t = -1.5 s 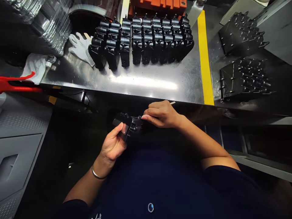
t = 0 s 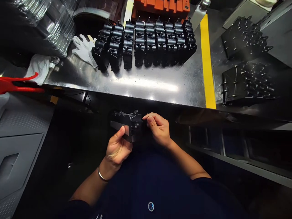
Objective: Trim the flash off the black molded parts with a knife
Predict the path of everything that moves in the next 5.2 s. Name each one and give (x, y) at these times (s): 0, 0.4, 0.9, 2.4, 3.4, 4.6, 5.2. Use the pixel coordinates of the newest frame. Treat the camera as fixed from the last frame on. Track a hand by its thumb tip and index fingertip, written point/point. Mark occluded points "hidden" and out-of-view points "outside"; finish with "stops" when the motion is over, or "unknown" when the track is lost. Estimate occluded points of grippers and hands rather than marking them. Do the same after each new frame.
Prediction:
black molded plastic part: (127, 125) (125, 125) (125, 124) (110, 125) (113, 131) (118, 125) (129, 128)
thin metal trimming knife: (143, 119) (147, 123) (146, 118) (150, 116) (144, 135) (170, 125) (169, 114)
left hand: (127, 128)/(124, 125) (128, 128)/(124, 130) (132, 131)/(128, 136) (129, 133)/(129, 133) (137, 148)/(136, 152) (132, 132)/(131, 135) (134, 132)/(133, 132)
right hand: (148, 118)/(142, 122) (148, 125)/(142, 126) (149, 115)/(144, 117) (149, 117)/(147, 112) (142, 140)/(148, 138) (144, 136)/(153, 139) (144, 147)/(156, 134)

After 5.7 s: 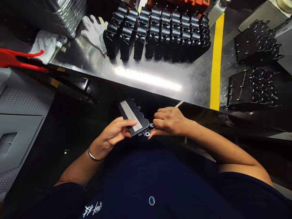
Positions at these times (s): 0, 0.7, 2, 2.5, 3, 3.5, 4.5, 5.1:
black molded plastic part: (135, 118) (145, 116) (143, 130) (145, 134) (143, 130) (144, 131) (141, 125) (137, 124)
thin metal trimming knife: (176, 107) (167, 121) (149, 122) (150, 132) (149, 126) (155, 128) (153, 125) (148, 116)
left hand: (138, 122)/(138, 122) (138, 120)/(138, 119) (140, 120)/(140, 123) (142, 122)/(141, 125) (140, 119)/(139, 122) (142, 121)/(139, 124) (139, 113)/(138, 117) (137, 106)/(134, 116)
right hand: (147, 138)/(161, 126) (146, 128)/(148, 110) (151, 120)/(151, 129) (151, 128)/(160, 137) (151, 125)/(151, 131) (155, 139)/(155, 137) (147, 131)/(157, 128) (151, 117)/(150, 120)

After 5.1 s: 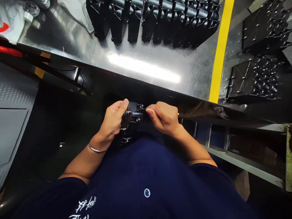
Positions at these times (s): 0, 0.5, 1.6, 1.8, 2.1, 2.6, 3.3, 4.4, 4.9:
black molded plastic part: (132, 119) (133, 118) (139, 122) (133, 111) (141, 108) (138, 109) (136, 112) (142, 129) (141, 127)
thin metal trimming knife: (145, 109) (160, 114) (164, 115) (164, 116) (170, 110) (167, 113) (158, 120) (168, 115) (167, 114)
left hand: (132, 98)/(129, 109) (133, 99)/(130, 109) (132, 105)/(131, 111) (122, 100)/(123, 105) (140, 117)/(139, 112) (138, 116)/(136, 113) (135, 118)/(135, 115) (142, 127)/(136, 128) (141, 125)/(135, 126)
right hand: (148, 110)/(147, 114) (146, 111)/(147, 116) (151, 127)/(155, 136) (154, 129)/(148, 116) (157, 106)/(152, 106) (155, 108)/(151, 106) (148, 122)/(147, 109) (150, 143)/(160, 125) (147, 138)/(157, 122)

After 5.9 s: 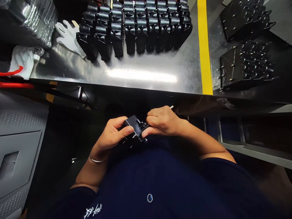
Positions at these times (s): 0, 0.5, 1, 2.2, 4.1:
black molded plastic part: (136, 130) (136, 129) (136, 128) (126, 110) (117, 130)
left hand: (134, 127)/(131, 130) (135, 126)/(131, 130) (135, 126)/(132, 129) (125, 116)/(123, 111) (126, 128)/(115, 134)
right hand: (141, 138)/(154, 126) (141, 137)/(151, 124) (141, 136)/(152, 124) (139, 114)/(136, 102) (149, 105)/(144, 107)

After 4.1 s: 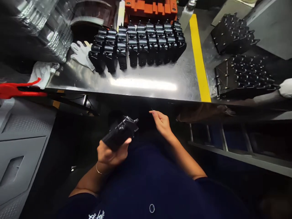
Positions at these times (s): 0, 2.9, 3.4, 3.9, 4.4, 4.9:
red air blow gun: (11, 91) (98, 136) (92, 113) (157, 119) (260, 128) (255, 84)
left hand: (129, 131)/(119, 137) (107, 130)/(107, 130) (101, 115)/(101, 113) (95, 54)/(89, 46) (107, 47)/(95, 41) (183, 40)/(185, 29)
right hand: (151, 110)/(146, 112) (90, 84)/(90, 81) (110, 123)/(102, 101) unknown

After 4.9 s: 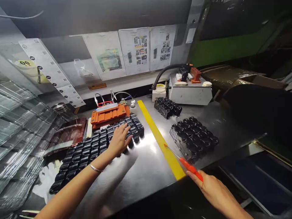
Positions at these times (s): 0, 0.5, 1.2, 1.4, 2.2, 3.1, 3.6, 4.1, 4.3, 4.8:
red air blow gun: (191, 169) (183, 140) (175, 130) (149, 136) (118, 118) (210, 161) (190, 209) outside outside hidden
black molded plastic part: (138, 125) (140, 133) (141, 134) (141, 134) (141, 134) (141, 132) (139, 196) hidden hidden hidden
left hand: (132, 136)/(131, 127) (145, 141)/(144, 132) (136, 135)/(135, 129) (113, 127)/(110, 125) (88, 133)/(75, 131) (150, 142)/(144, 134) (148, 202)/(136, 187) unknown
right hand: (188, 171)/(196, 184) (184, 139)/(193, 150) (173, 131)/(184, 143) (146, 137)/(159, 148) (114, 117)/(126, 125) (205, 160)/(223, 179) unknown

